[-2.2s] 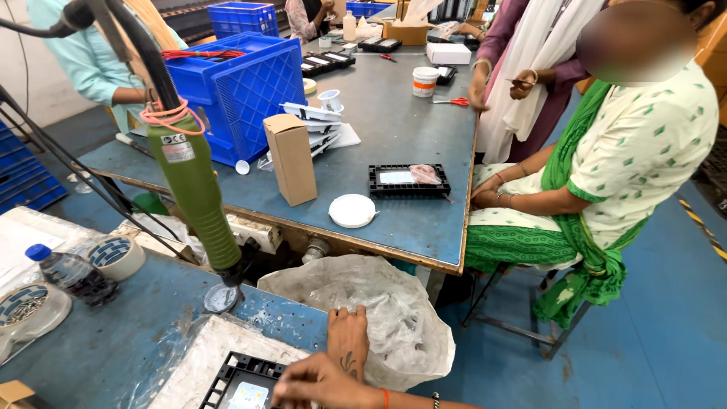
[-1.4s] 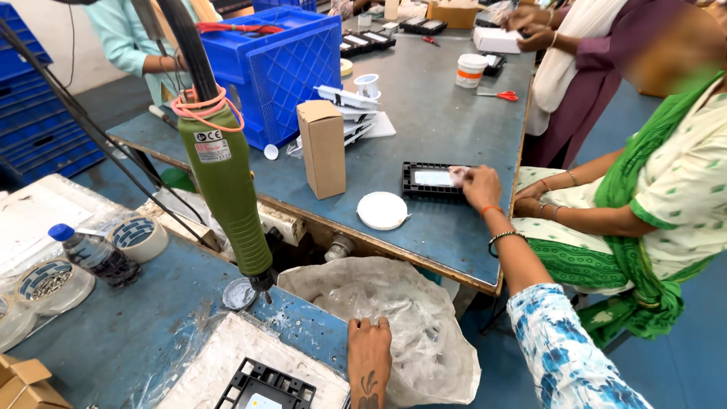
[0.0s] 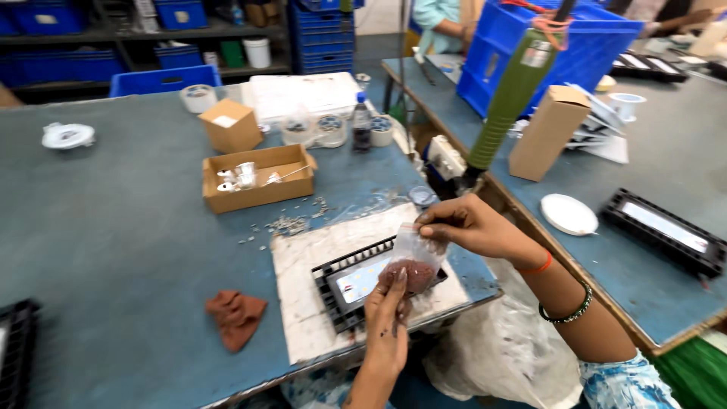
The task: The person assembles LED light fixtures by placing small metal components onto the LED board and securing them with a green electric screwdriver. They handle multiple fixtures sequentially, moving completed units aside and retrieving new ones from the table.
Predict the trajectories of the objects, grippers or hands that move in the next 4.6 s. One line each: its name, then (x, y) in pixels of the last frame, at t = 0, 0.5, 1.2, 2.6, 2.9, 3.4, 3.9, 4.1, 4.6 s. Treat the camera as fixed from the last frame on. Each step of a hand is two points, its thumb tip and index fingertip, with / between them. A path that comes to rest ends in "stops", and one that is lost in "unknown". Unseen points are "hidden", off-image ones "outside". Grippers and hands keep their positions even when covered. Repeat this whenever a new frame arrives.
clear plastic bag of red washers: (412, 264) (319, 290) (265, 267) (260, 265) (258, 259) (244, 254) stops
left hand: (400, 274)/(404, 272) (307, 301)/(311, 287) (241, 260)/(229, 266) (259, 285)/(248, 270) (260, 279)/(245, 259) (234, 270)/(224, 259) (231, 270)/(211, 257) stops
right hand: (424, 231)/(415, 230) (349, 267)/(341, 267) (288, 260)/(289, 261) (279, 262)/(278, 260) (270, 256)/(268, 255) (254, 253)/(253, 244) (273, 267)/(269, 264) (277, 264)/(271, 262) (270, 250)/(269, 247)

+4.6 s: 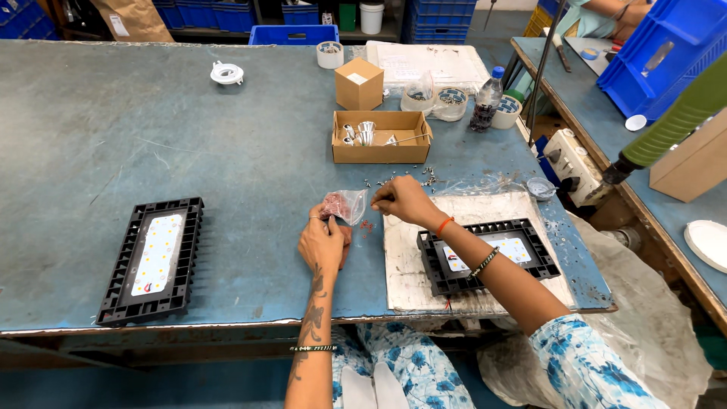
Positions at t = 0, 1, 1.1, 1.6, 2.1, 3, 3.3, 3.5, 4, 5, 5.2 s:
small metal screw: hidden hidden hidden hidden (437, 295) (461, 289) (465, 284) (467, 283) (467, 285) stops
left hand: (333, 219)/(321, 206) (284, 218)/(298, 212) (291, 229)/(311, 218) (358, 255)/(386, 233) (429, 302)/(432, 294) (451, 286)/(455, 279) (459, 287)/(455, 277) (461, 286)/(448, 269) (461, 283)/(436, 263) (463, 289)/(440, 271) (466, 289)/(447, 280)
right hand: (376, 207)/(375, 204) (357, 204)/(354, 200) (360, 203)/(358, 197) (402, 280)/(398, 270) (447, 301)/(444, 293) (475, 301)/(471, 295) (471, 296)/(469, 289) stops

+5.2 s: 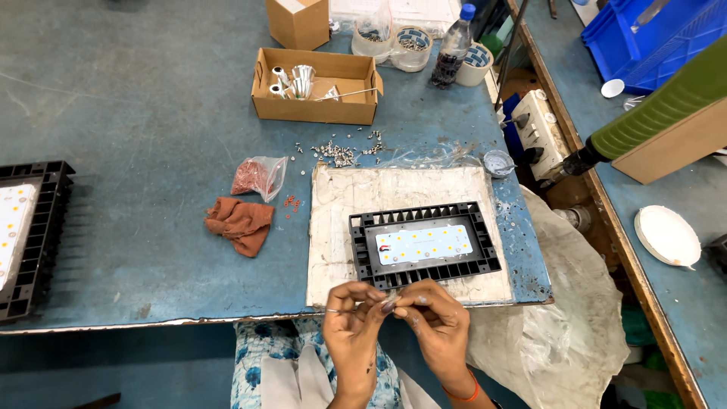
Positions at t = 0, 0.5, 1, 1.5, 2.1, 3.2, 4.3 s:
green electric screwdriver: (659, 105) (659, 105) (659, 105) (725, 83) outside outside (595, 150)
small metal screw: (394, 300) (405, 313) (411, 304) (446, 262) (468, 250) (475, 250) (466, 225)
left hand: (387, 302)/(368, 289) (404, 321)/(403, 312) (404, 309)/(404, 299) (442, 266)/(436, 259) (458, 253)/(458, 248) (455, 258)/(455, 250) (442, 235)/(454, 227)
right hand: (398, 307)/(396, 303) (412, 315)/(409, 310) (637, 219)/(646, 206) outside/(649, 86) outside/(616, 99) outside/(586, 165) (597, 176)/(523, 151)

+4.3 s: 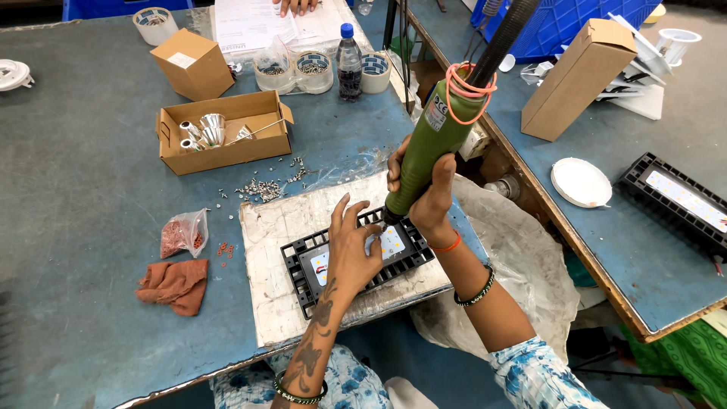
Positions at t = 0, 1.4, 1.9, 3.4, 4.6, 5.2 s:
green electric screwdriver: (429, 145) (418, 145) (435, 137) (481, 155) (378, 213) (378, 213)
left hand: (371, 243)/(381, 233) (384, 246)/(380, 229) (384, 246)/(381, 230) (222, 238)/(221, 231) (191, 280)/(189, 269) (195, 279)/(197, 272)
right hand: (458, 162)/(403, 152) (447, 165)/(392, 163) (473, 142)/(409, 149) (535, 165)/(460, 169) (227, 239)/(219, 238) (228, 249)/(226, 246)

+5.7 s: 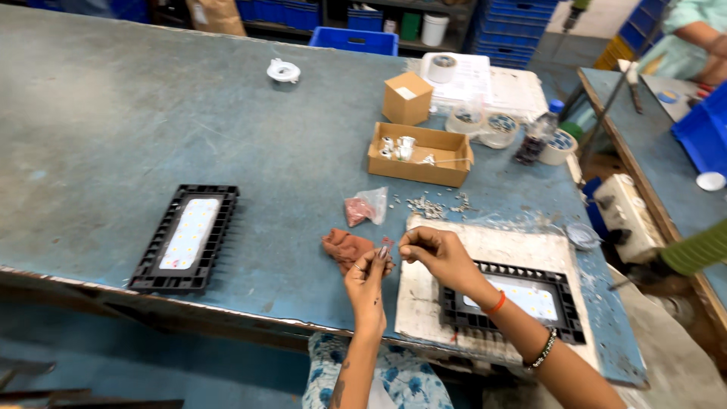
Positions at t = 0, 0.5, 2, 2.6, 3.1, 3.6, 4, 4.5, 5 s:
green electric screwdriver: (693, 252) (693, 252) (693, 252) hidden hidden outside (726, 198) outside (720, 209)
small metal screw: (384, 250) (418, 261) (463, 275) (491, 294) (495, 295) (497, 296) (506, 292) stops
left hand: (381, 254)/(387, 252) (413, 258)/(418, 264) (458, 271)/(455, 272) (483, 297)/(485, 294) (496, 298)/(496, 295) (487, 293)/(485, 290) (494, 291)/(494, 288) (496, 294)/(499, 288) (499, 294)/(500, 289)
right hand: (403, 251)/(401, 249) (424, 265)/(422, 263) (471, 276)/(467, 276) (502, 299)/(501, 289) (670, 252)/(699, 245) outside outside/(660, 220) outside/(654, 211) outside/(651, 212)

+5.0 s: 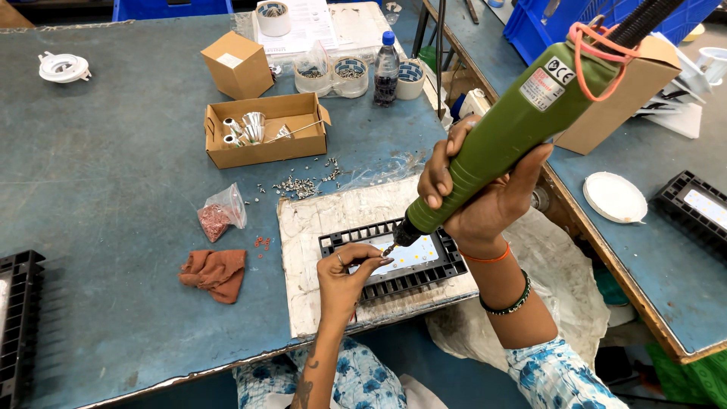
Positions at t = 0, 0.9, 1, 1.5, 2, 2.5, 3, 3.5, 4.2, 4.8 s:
green electric screwdriver: (505, 134) (500, 139) (493, 141) (460, 156) (446, 162) (439, 164) (436, 163) (494, 136) (516, 164) (494, 110)
small metal screw: (385, 254) (386, 255) (387, 253) (393, 241) (392, 239) hidden hidden hidden hidden hidden
left hand: (379, 259)/(378, 253) (382, 259)/(380, 255) (384, 258)/(382, 254) (393, 247)/(389, 242) (388, 253)/(389, 241) (386, 254)/(387, 238) (386, 255)/(385, 236) (375, 252)/(374, 233) (256, 237)/(251, 239) (252, 230)/(253, 229)
right hand: (555, 154)/(464, 147) (545, 158)/(462, 147) (540, 157)/(456, 153) (492, 174)/(432, 160) (462, 184)/(417, 168) (453, 187)/(410, 172) (449, 188)/(408, 175) (535, 150)/(462, 147) (562, 184)/(480, 182) (474, 171)/(525, 142)

